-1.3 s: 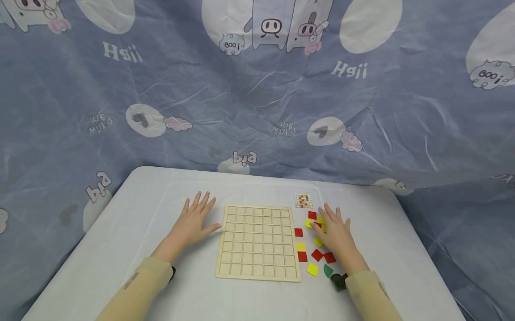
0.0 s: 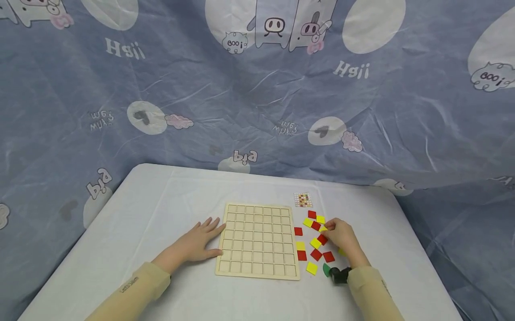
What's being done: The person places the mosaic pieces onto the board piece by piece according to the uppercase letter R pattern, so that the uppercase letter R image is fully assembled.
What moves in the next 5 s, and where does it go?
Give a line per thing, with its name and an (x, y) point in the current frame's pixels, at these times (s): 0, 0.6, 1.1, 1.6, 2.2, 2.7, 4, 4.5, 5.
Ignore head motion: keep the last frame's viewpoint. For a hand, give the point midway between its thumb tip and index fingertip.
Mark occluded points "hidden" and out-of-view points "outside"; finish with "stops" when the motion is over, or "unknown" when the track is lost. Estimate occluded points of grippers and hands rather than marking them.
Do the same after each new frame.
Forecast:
yellow square tile: (323, 228) (279, 218) (250, 216) stops
red square tile: (312, 215) (312, 215) (312, 215) (312, 215) (312, 215) (312, 214) (260, 217) stops
right hand: (330, 232) (285, 217) (255, 214) (258, 215) (321, 209) (317, 216) (265, 215) (264, 217) (272, 213)

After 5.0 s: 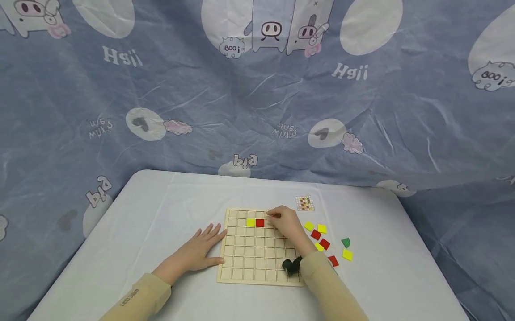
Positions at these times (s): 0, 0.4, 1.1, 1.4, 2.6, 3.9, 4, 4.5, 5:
yellow square tile: (322, 228) (322, 229) (322, 229) (319, 224) (269, 223) stops
green quarter-circle tile: (346, 243) (346, 243) (346, 243) (346, 243) (346, 243) (347, 240) (346, 239) (344, 239) (321, 223)
right hand: (274, 217) (315, 216) (327, 231) (323, 226) (274, 222) (351, 240) (351, 241) (351, 241) (328, 227)

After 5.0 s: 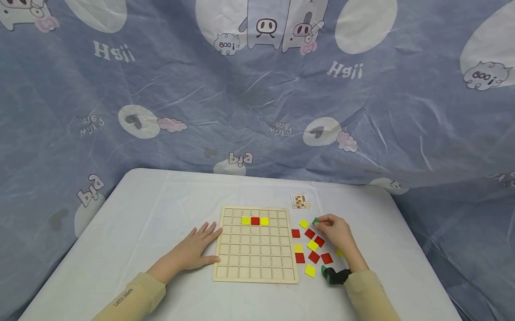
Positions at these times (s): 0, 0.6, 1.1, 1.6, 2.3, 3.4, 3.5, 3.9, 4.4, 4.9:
green quarter-circle tile: (316, 221) (274, 221) stops
red square tile: (310, 234) (310, 234) (310, 234) (310, 233) (310, 233) (282, 227) (279, 229) (275, 230) stops
right hand: (322, 224) (280, 220) (278, 221) (293, 216) (318, 236) (290, 227) (287, 228) (280, 229) (280, 229) (306, 226)

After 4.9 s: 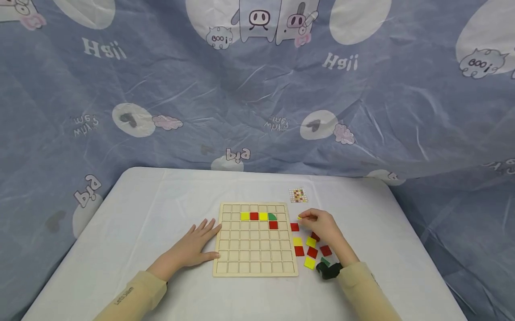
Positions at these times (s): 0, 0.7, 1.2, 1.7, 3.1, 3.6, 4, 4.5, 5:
green quarter-circle tile: (325, 261) (325, 261) (324, 262) (307, 247) (273, 235) stops
right hand: (305, 220) (326, 256) (327, 267) (312, 250) (278, 234) (281, 232) (309, 230) (314, 245) (310, 237)

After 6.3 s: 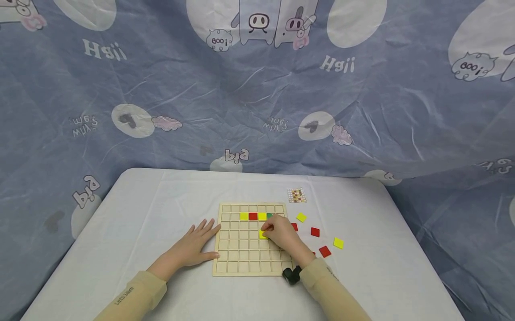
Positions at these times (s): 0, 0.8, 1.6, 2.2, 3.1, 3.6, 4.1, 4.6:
red square tile: (315, 232) (315, 233) (311, 230) (266, 226) (254, 234) stops
right hand: (268, 233) (316, 227) (317, 233) (273, 226) (258, 234) (276, 218) (308, 216) (308, 219)

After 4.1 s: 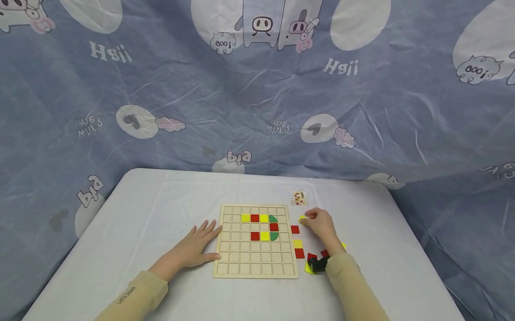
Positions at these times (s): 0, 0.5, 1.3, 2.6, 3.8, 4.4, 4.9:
yellow square tile: (303, 218) (303, 219) (263, 225) (245, 236) stops
red square tile: (295, 229) (295, 229) (295, 229) (295, 229) (298, 230) (293, 223) (254, 221)
right hand: (310, 219) (310, 222) (270, 224) (252, 233) (301, 233) (296, 226) (259, 222)

